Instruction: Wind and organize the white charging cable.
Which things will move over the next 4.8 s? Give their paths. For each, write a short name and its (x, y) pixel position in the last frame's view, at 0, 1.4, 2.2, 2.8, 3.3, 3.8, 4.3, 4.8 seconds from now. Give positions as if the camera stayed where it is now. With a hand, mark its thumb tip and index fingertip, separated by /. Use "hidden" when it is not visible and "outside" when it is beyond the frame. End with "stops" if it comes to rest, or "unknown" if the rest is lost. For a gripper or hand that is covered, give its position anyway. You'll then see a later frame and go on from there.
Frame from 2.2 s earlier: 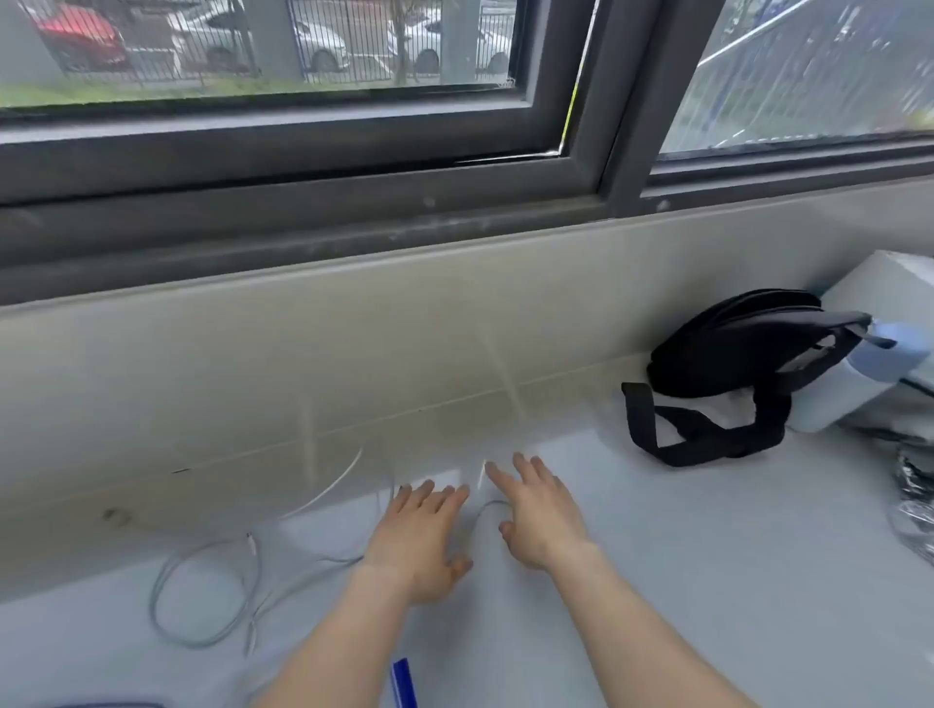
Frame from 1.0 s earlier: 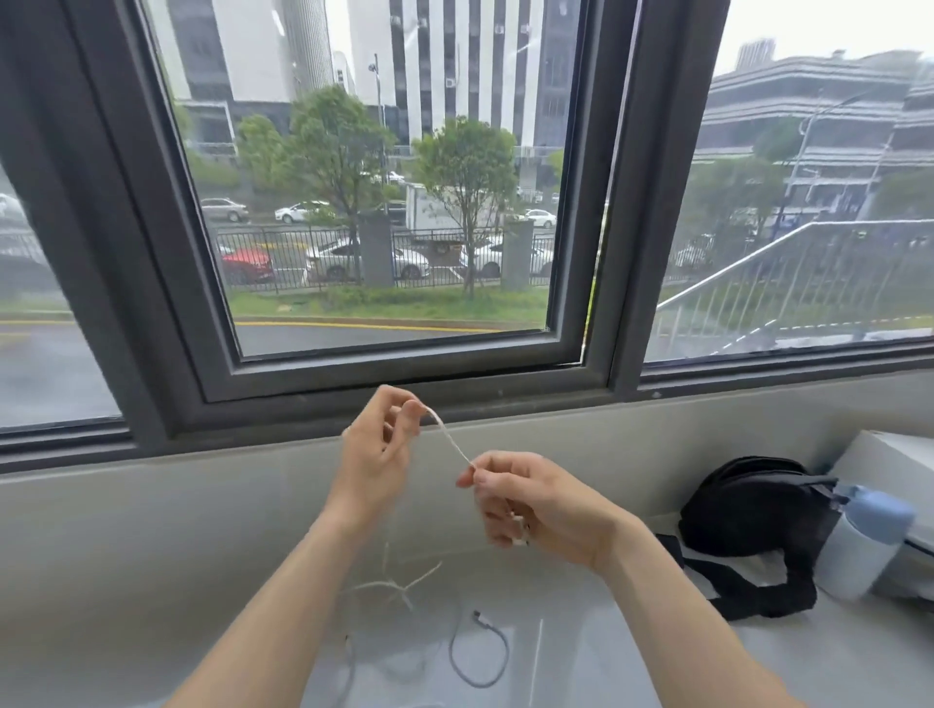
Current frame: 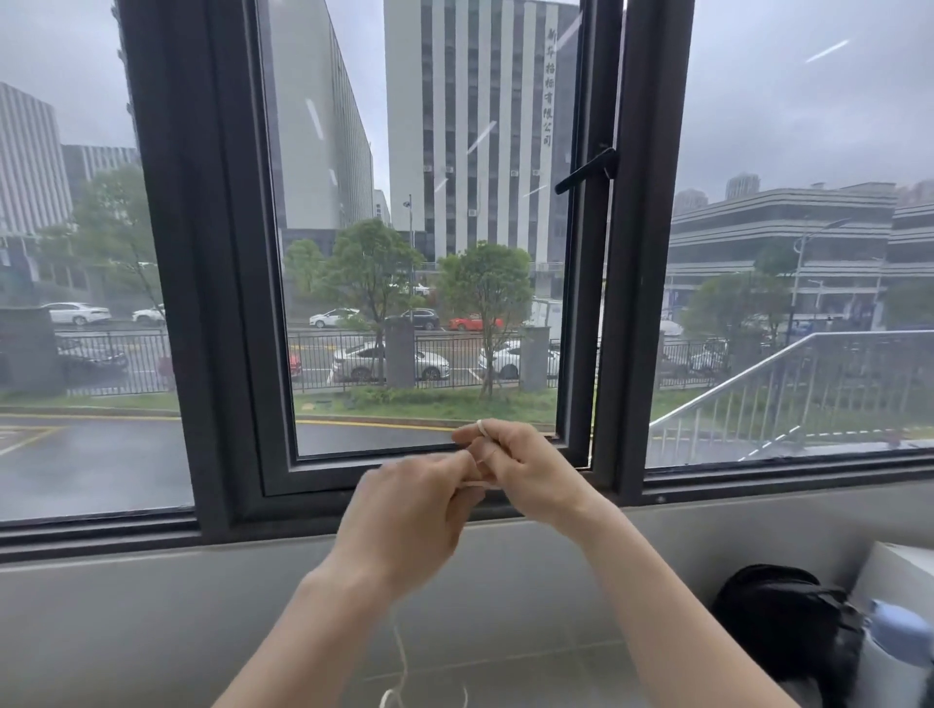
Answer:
off-white charging cable with wide connector: (477, 479) (490, 479) (464, 479) (499, 457) (514, 405) (480, 439) (496, 465) (492, 508)
left hand: (482, 479)/(471, 480) (483, 495)/(469, 509) (443, 443)/(465, 472) (504, 544)/(506, 570) (420, 574)/(435, 588) (481, 455)/(491, 451) (493, 481)/(490, 478) (475, 484)/(473, 484)
right hand: (480, 438)/(457, 447) (486, 404)/(464, 416) (458, 422)/(458, 463) (503, 382)/(471, 382) (535, 343)/(505, 343) (464, 396)/(434, 412) (488, 419)/(458, 450) (475, 429)/(446, 516)

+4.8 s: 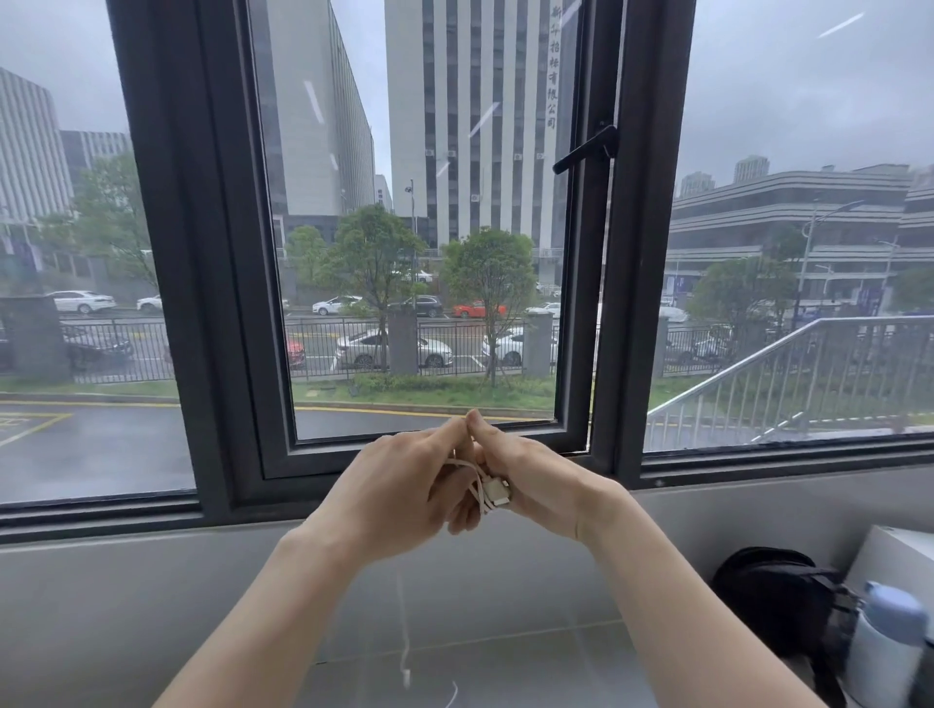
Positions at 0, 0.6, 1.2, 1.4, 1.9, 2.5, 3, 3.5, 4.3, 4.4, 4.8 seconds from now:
off-white charging cable with wide connector: (485, 489) (473, 482) (467, 468) (483, 440) (466, 487) (452, 460) (479, 440) (461, 500) (457, 488) (464, 487) (452, 513)
left hand: (467, 465)/(465, 465) (443, 425)/(467, 438) (423, 453)/(449, 477) (461, 521)/(472, 528) (461, 477)/(460, 476) (412, 461)/(428, 481) (487, 544)/(486, 551) (434, 451)/(435, 463) (431, 467)/(444, 465) (449, 480)/(453, 472) (438, 495)/(425, 499)
right hand: (467, 410)/(438, 497) (454, 436)/(447, 478) (466, 403)/(457, 432) (485, 384)/(455, 396) (454, 409)/(438, 493) (440, 418)/(426, 449) (469, 413)/(442, 425) (450, 424)/(427, 520) (445, 433)/(472, 495) (449, 433)/(470, 498) (433, 472)/(445, 505)

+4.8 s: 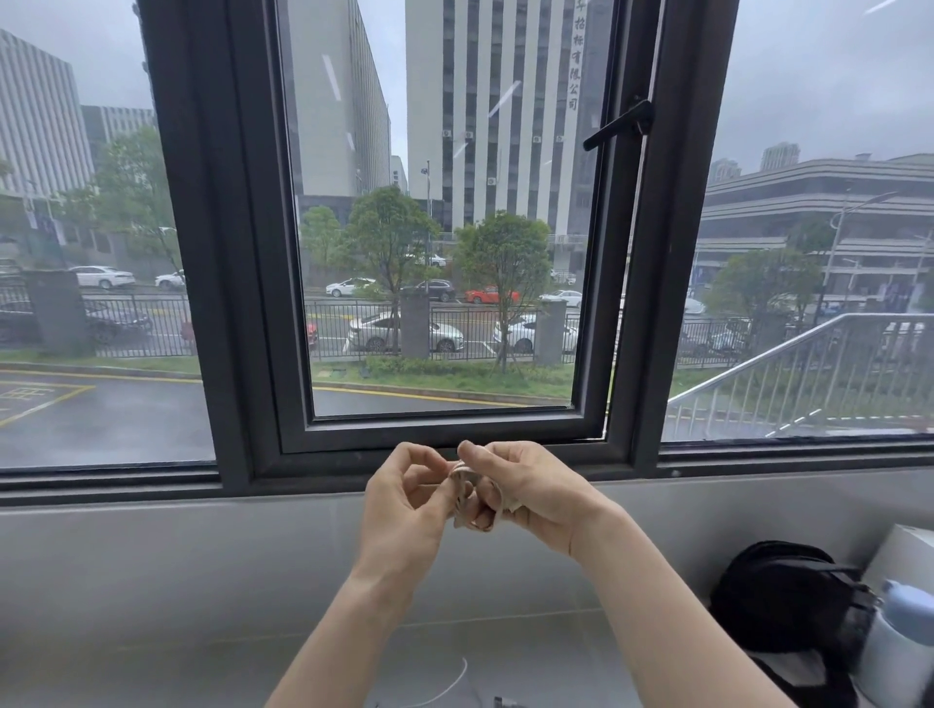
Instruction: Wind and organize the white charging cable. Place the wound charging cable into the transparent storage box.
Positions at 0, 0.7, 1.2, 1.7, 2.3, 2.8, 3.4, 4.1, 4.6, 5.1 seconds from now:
off-white charging cable with wide connector: (473, 492) (457, 487) (448, 492) (446, 504) (459, 519) (442, 568) outside outside outside outside
left hand: (459, 474)/(447, 477) (440, 482)/(422, 464) (454, 505)/(422, 468) (469, 529)/(457, 491) (406, 522)/(404, 518) (442, 571)/(436, 537) outside outside outside (416, 678)/(417, 652)
right hand: (456, 450)/(466, 484) (462, 486)/(451, 476) (456, 485)/(439, 480) (468, 496)/(436, 490) (477, 511)/(479, 494) (444, 551)/(449, 537) outside outside outside (512, 681)/(500, 667)

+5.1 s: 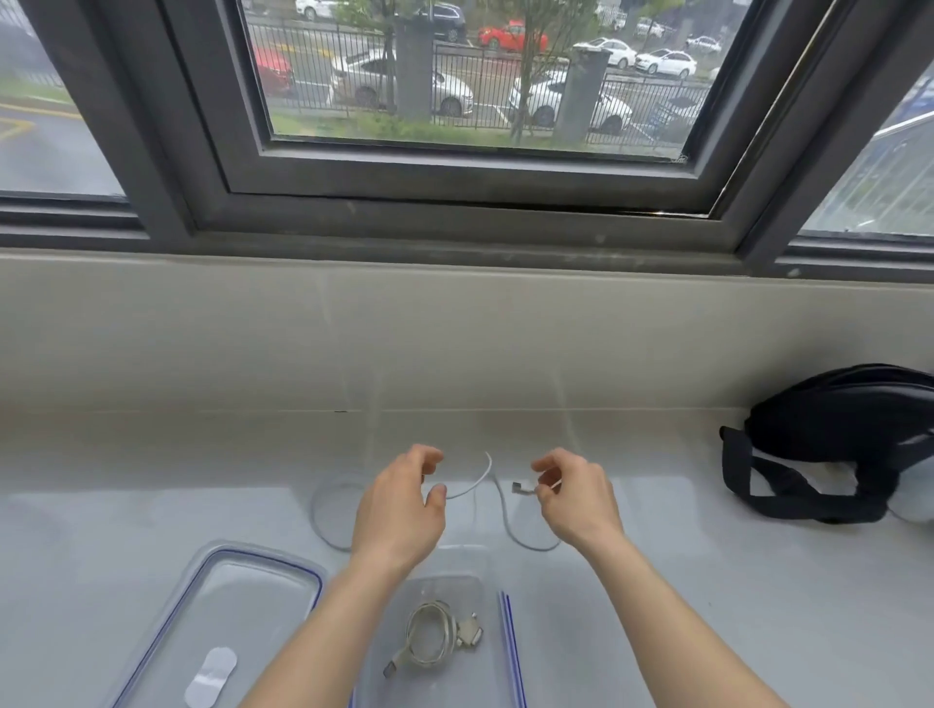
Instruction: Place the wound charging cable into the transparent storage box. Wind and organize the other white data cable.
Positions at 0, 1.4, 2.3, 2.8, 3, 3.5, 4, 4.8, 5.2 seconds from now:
white USB data cable: (486, 474) (551, 373) outside (799, 149) (865, 161) (763, 221) (769, 171) (739, 128) (700, 252)
left hand: (440, 482)/(441, 454) (525, 372)/(534, 387) (547, 76)/(578, 113) (677, 257)/(713, 294) (838, 259)/(744, 285) (687, 153)/(735, 132) (597, 157)/(654, 154) (689, 267)/(641, 294) (596, 236)/(659, 205)
right hand: (547, 485)/(532, 469) (569, 372)/(557, 383) outside/(833, 109) outside outside (737, 125)/(611, 249) (849, 38)/(689, 196) outside (656, 135)/(592, 258)

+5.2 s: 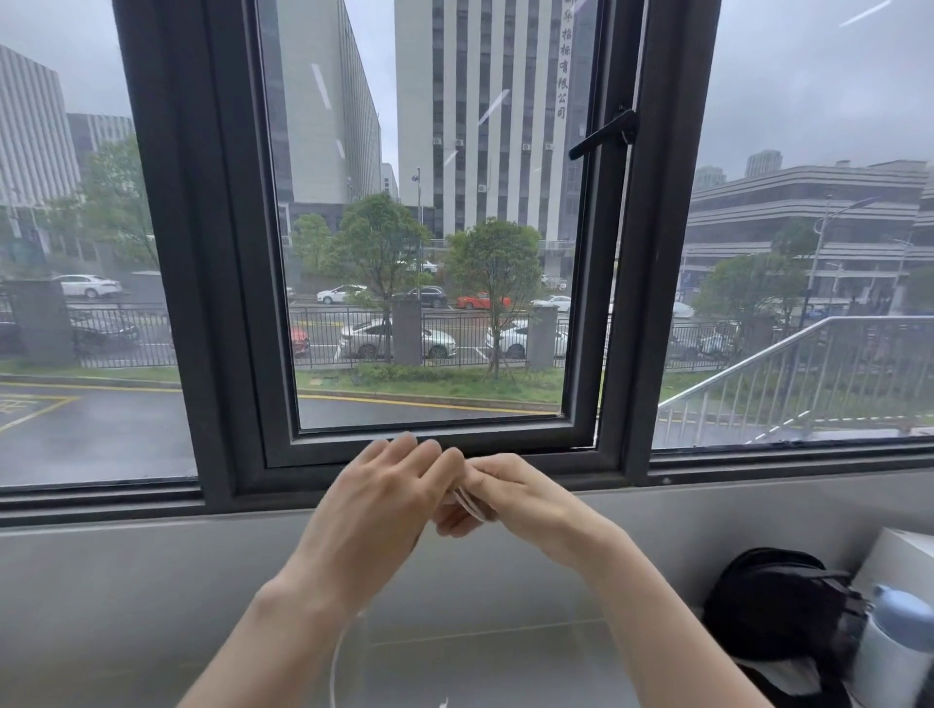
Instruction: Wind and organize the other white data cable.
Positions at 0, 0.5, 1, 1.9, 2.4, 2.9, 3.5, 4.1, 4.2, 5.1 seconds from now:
white USB data cable: (468, 505) (445, 503) (446, 467) (460, 511) (457, 470) (470, 497) (451, 528) (457, 487) (461, 486) (447, 514)
left hand: (435, 501)/(449, 490) (420, 444)/(424, 454) (454, 519)/(478, 546) (431, 460)/(440, 462) (444, 504)/(468, 526) (433, 570)/(449, 557) (415, 484)/(426, 480) (434, 529)/(434, 513) (437, 542)/(466, 538) (469, 530)/(461, 541)
right hand: (453, 462)/(440, 508) (432, 466)/(409, 514) (444, 420)/(403, 448) (444, 471)/(421, 527) (453, 425)/(414, 457) (461, 460)/(436, 491) (431, 473)/(408, 552) (451, 441)/(409, 475) (456, 440)/(416, 471) (433, 489)/(421, 522)

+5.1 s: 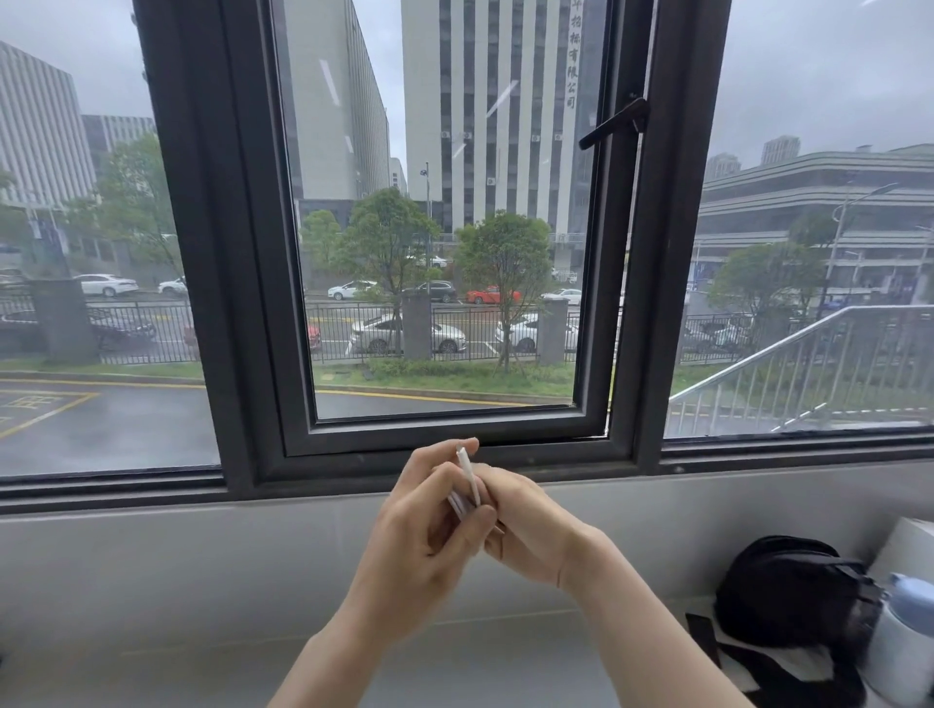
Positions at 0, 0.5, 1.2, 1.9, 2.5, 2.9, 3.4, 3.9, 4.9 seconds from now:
white USB data cable: (464, 493) (443, 491) (424, 505) (433, 500) (433, 505) (431, 503) (443, 501) (447, 506) (424, 648)
left hand: (485, 508)/(478, 518) (469, 460)/(455, 468) (409, 447)/(385, 440) (426, 483)/(411, 456) (422, 507)/(410, 495) (415, 486)/(407, 480) (404, 490)/(403, 491) (392, 509)/(392, 516) (404, 640)/(403, 630)
right hand: (450, 471)/(440, 500) (482, 408)/(426, 494) (421, 490)/(405, 510) (446, 478)/(436, 503) (444, 477)/(431, 483) (434, 475)/(415, 479) (443, 488)/(429, 481) (451, 494)/(438, 492) (436, 636)/(438, 635)

